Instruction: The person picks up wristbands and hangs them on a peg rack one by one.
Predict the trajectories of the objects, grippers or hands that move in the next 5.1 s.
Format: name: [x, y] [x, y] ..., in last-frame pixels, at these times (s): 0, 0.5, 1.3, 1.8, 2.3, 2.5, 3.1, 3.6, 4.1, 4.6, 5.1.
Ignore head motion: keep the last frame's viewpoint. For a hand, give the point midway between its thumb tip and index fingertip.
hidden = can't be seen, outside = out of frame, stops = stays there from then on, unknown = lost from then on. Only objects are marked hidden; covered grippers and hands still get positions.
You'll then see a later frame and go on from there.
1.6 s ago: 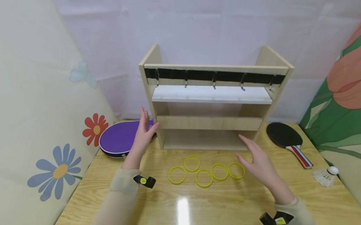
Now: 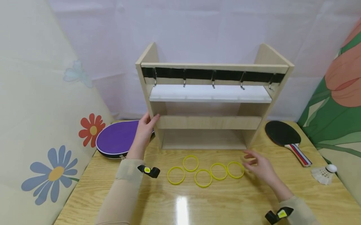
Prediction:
yellow wristband: [235, 170] [235, 170] [235, 170] [236, 169] [237, 169] [237, 169] [235, 163] [232, 159] [224, 154] [214, 145] [207, 136]
right hand: [230, 156] [230, 160] [228, 163] [228, 163] [230, 161] [230, 161] [229, 156] [227, 154] [220, 149] [211, 141] [204, 133]

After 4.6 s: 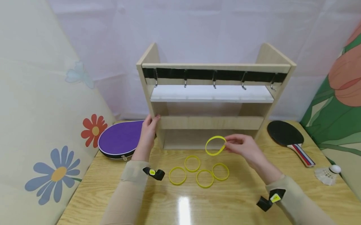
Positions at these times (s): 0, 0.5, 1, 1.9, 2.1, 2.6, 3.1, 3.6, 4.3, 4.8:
yellow wristband: [215, 146] [208, 136] [199, 129] [182, 115] [178, 111] [169, 104] [162, 96] stops
right hand: [213, 141] [206, 133] [197, 127] [182, 116] [178, 113] [170, 106] [163, 100] [162, 97] [161, 99] [159, 100]

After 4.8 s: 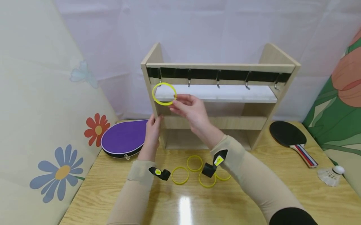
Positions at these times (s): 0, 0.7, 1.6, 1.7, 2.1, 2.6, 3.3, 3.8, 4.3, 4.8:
right hand: [162, 100] [163, 103] [184, 127] [185, 130] [191, 139] [202, 147] [212, 157] [214, 160] [214, 164] [214, 164]

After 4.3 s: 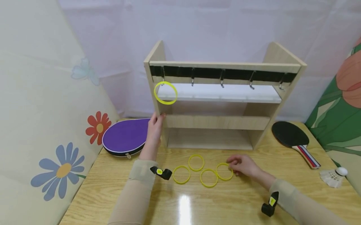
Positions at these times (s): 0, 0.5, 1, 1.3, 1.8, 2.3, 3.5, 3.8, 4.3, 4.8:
yellow wristband: [225, 171] [225, 172] [225, 171] [225, 169] [225, 164] [222, 161] [219, 150] [218, 148] [214, 140] [211, 131]
right hand: [215, 163] [216, 164] [216, 162] [217, 161] [218, 157] [217, 155] [215, 146] [214, 144] [211, 137] [209, 129]

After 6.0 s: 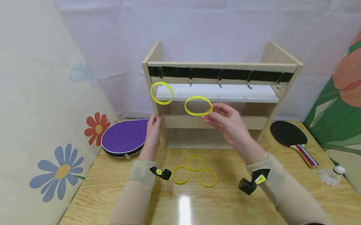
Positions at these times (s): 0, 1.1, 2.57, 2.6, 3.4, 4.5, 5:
yellow wristband: [199, 106] [195, 92] [190, 94] stops
right hand: [196, 110] [192, 100] [188, 104] [189, 104] [196, 122] [201, 148] [202, 156]

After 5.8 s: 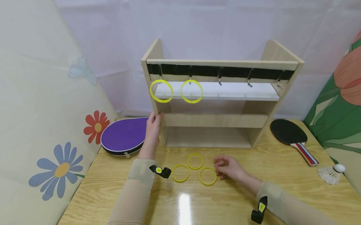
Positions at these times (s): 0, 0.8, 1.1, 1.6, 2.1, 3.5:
yellow wristband: [208, 176] [208, 176] [208, 176] [208, 176] [208, 176] [213, 163]
right hand: [202, 163] [201, 167] [200, 168] [201, 169] [201, 168] [208, 157]

